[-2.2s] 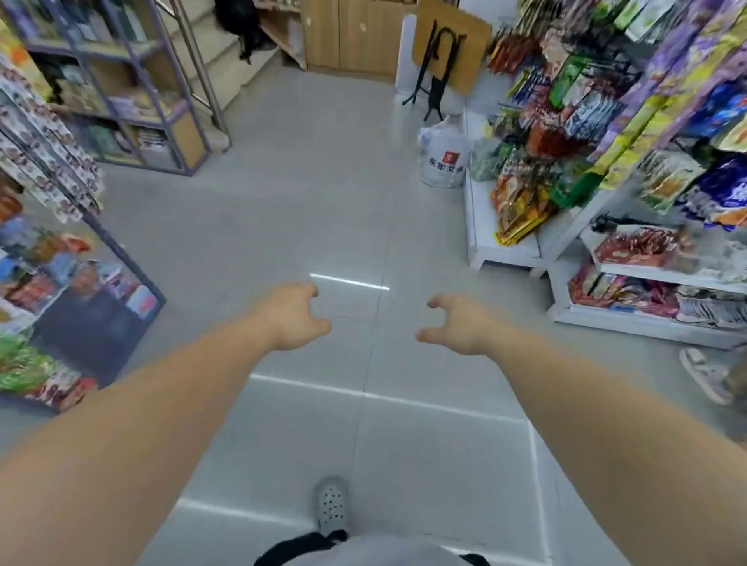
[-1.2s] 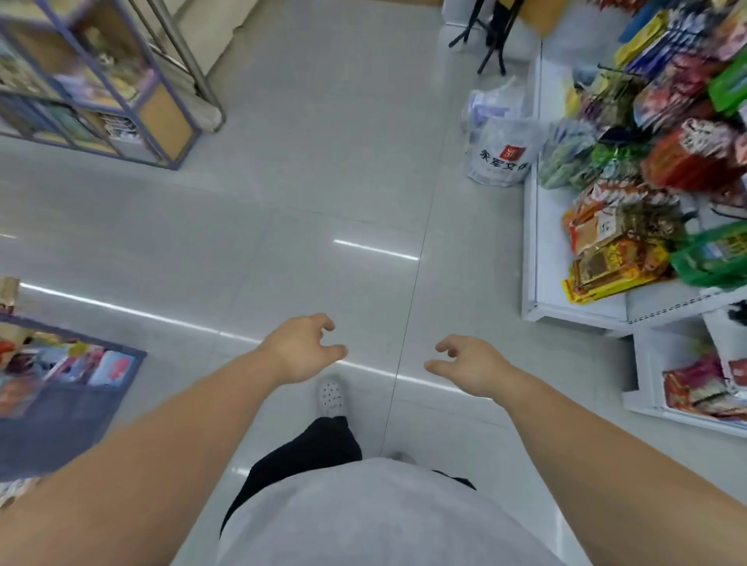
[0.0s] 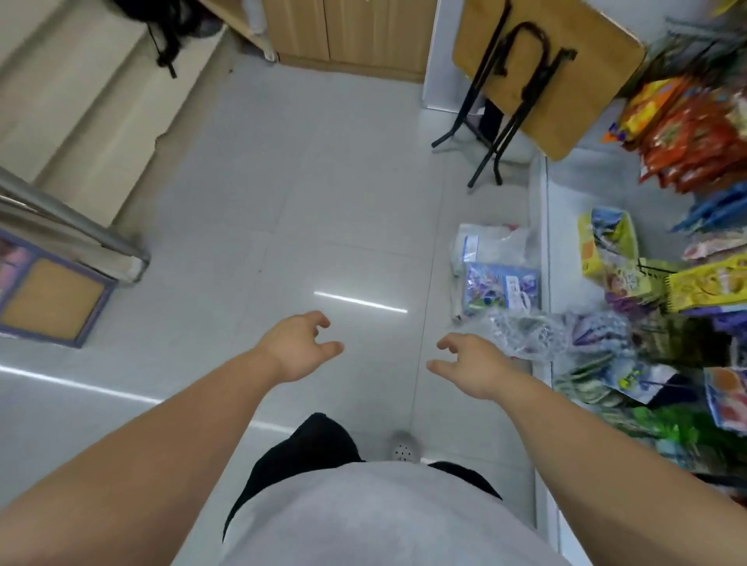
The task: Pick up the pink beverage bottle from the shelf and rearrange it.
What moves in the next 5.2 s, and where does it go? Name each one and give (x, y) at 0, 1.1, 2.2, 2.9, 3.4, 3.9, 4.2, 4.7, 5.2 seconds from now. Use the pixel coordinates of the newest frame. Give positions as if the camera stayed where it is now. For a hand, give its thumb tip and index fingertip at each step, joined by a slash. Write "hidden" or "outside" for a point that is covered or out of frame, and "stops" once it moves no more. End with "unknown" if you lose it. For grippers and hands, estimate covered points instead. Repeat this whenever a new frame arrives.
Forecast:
left hand: (341, 343)/(327, 324) (366, 15)/(357, 21) outside outside outside outside outside outside outside
right hand: (428, 363)/(439, 346) (416, 16)/(424, 26) outside outside outside outside outside outside outside

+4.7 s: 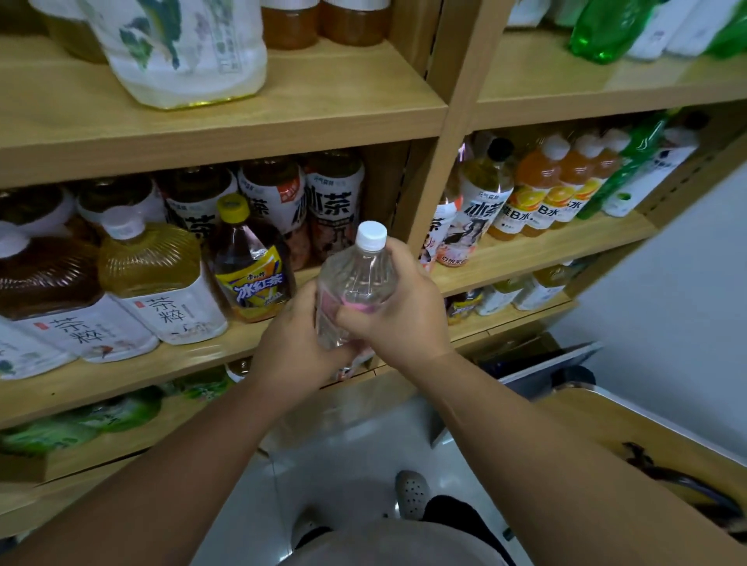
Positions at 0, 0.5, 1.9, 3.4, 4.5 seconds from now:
clear bottle with pink label: (354, 292) (437, 291) (494, 260) (476, 206) (479, 208)
iced tea bottle with black cap and white label: (476, 208) (476, 208) (554, 225) (575, 225) (478, 288)
left hand: (369, 347)/(339, 282) (458, 338)/(415, 293) (521, 291)/(472, 256) (472, 223)/(472, 242) (488, 335)/(436, 283)
right hand: (331, 305)/(365, 246) (447, 316)/(444, 243) (538, 236)/(564, 181) (551, 244)/(584, 187) (481, 331)/(472, 233)

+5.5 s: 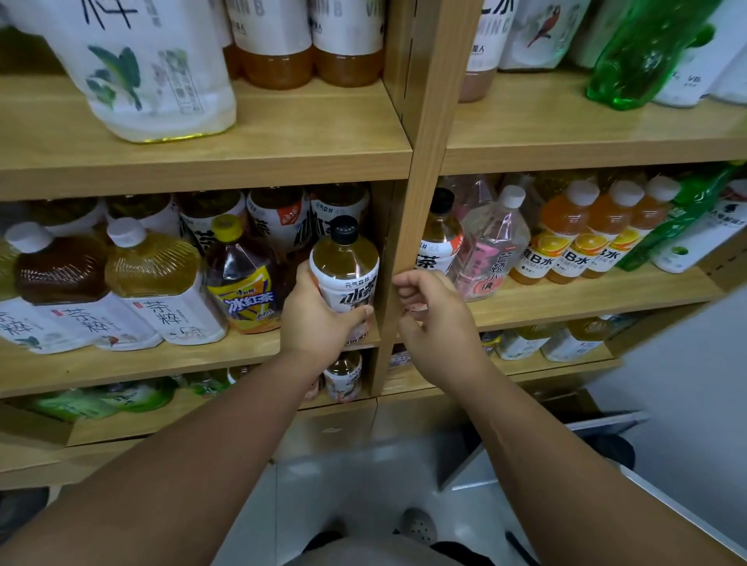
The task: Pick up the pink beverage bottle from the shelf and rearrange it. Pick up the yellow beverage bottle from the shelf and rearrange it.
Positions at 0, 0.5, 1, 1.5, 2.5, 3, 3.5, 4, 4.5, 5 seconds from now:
iced tea bottle with black cap and white label: (344, 275) (349, 257) stops
dark iced tea bottle with yellow cap and yellow label: (243, 280) (243, 280) (243, 280) (242, 289) (353, 392) (537, 414) (653, 394) (623, 387) (632, 398) (606, 390)
yellow tea bottle with white cap and white label: (522, 341) (522, 341) (522, 341) (522, 341) (522, 341) (522, 341) (522, 341) (522, 341) (535, 338) (537, 372)
left hand: (370, 307)/(321, 261) (376, 289)/(326, 264) (248, 290)/(204, 256) (230, 320)/(209, 268) (369, 426)/(350, 346) (572, 446)/(547, 373) (596, 386)/(557, 347) (546, 325)/(523, 342) (549, 330)/(527, 325) (547, 368)/(536, 355)
right hand: (407, 311)/(396, 280) (408, 312)/(397, 282) (329, 309)/(317, 290) (228, 247)/(225, 221) (358, 360)/(364, 322) (572, 390)/(584, 382) (673, 376)/(693, 372) (635, 380)/(653, 373) (638, 390)/(657, 383) (617, 378)/(623, 376)

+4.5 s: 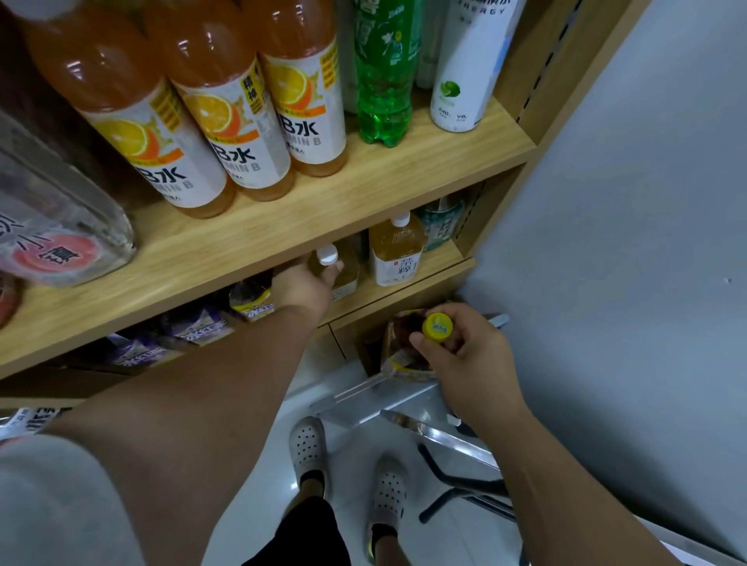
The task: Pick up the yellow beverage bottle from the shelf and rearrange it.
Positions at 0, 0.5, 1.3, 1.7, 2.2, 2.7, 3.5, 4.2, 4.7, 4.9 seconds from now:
dark iced tea bottle with yellow cap and yellow label: (414, 344) (390, 337) (307, 285) (317, 276) stops
yellow tea bottle with white cap and white label: (335, 271) (314, 329) (256, 392) (267, 377) (256, 374) (124, 504) hidden hidden hidden hidden
left hand: (337, 259)/(319, 257) (314, 326)/(300, 310) (257, 387)/(241, 378) (264, 372)/(252, 362) (255, 367)/(242, 356) (116, 471)/(85, 457) unknown
right hand: (412, 336)/(425, 324) (390, 323)/(399, 316) (304, 269)/(318, 277) (316, 296)/(337, 278) (311, 297)/(321, 277) (183, 464)/(161, 411) unknown

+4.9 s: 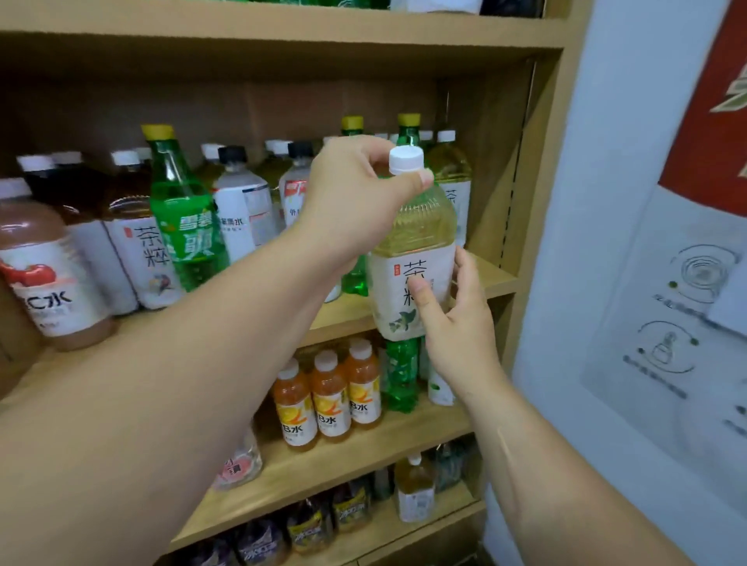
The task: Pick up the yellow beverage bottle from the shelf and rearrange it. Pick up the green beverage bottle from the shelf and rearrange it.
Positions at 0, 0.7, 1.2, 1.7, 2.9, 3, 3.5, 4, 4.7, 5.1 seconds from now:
yellow tea bottle with white cap and white label: (412, 251) (507, 200) (484, 194) (477, 191) (470, 169) stops
green Sprite bottle with yellow cap: (409, 131) (409, 131) (409, 131) (409, 131) (409, 131) (407, 181) (438, 199) (435, 133) outside outside
left hand: (428, 170)/(419, 166) (500, 177)/(489, 148) (466, 271)/(449, 229) (478, 271)/(458, 233) (418, 230)/(403, 218) (417, 231)/(399, 219) (421, 249)/(411, 218) (447, 229)/(414, 127) outside outside
right hand: (413, 275)/(442, 239) (454, 267)/(515, 205) (456, 259)/(498, 208) (462, 261)/(480, 214) (402, 228)/(426, 201) (404, 231)/(424, 211) (429, 239)/(433, 229) (449, 182)/(446, 156) outside outside

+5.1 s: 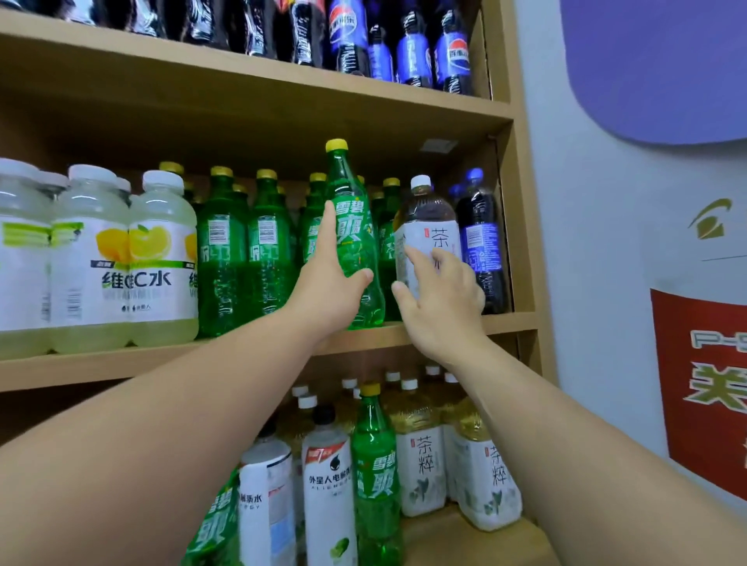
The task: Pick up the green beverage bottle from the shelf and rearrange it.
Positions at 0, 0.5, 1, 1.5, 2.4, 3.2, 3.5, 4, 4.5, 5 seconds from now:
green Sprite bottle with yellow cap: (349, 233) (365, 242) (376, 241) stops
green Sprite bottle with yellow cap: (375, 473) (375, 473) (375, 473) (375, 473) (367, 464) (337, 213) (325, 234) (335, 241) (333, 253) (333, 253)
left hand: (366, 268)/(321, 195) (382, 274)/(336, 215) (397, 277)/(346, 219) (319, 435)/(310, 408) (366, 471)/(349, 442) (352, 211)/(337, 206) (338, 212)/(307, 213) (343, 244)/(309, 224) (242, 398)/(239, 375) (206, 544)/(179, 491)
right hand: (397, 281)/(409, 244) (413, 300)/(412, 255) (413, 304)/(412, 255) (387, 414)/(407, 388) (352, 506)/(366, 442) (312, 282)/(375, 191) (324, 289)/(354, 223) (333, 294)/(354, 241) (359, 385)/(366, 366) (189, 430)/(203, 384)

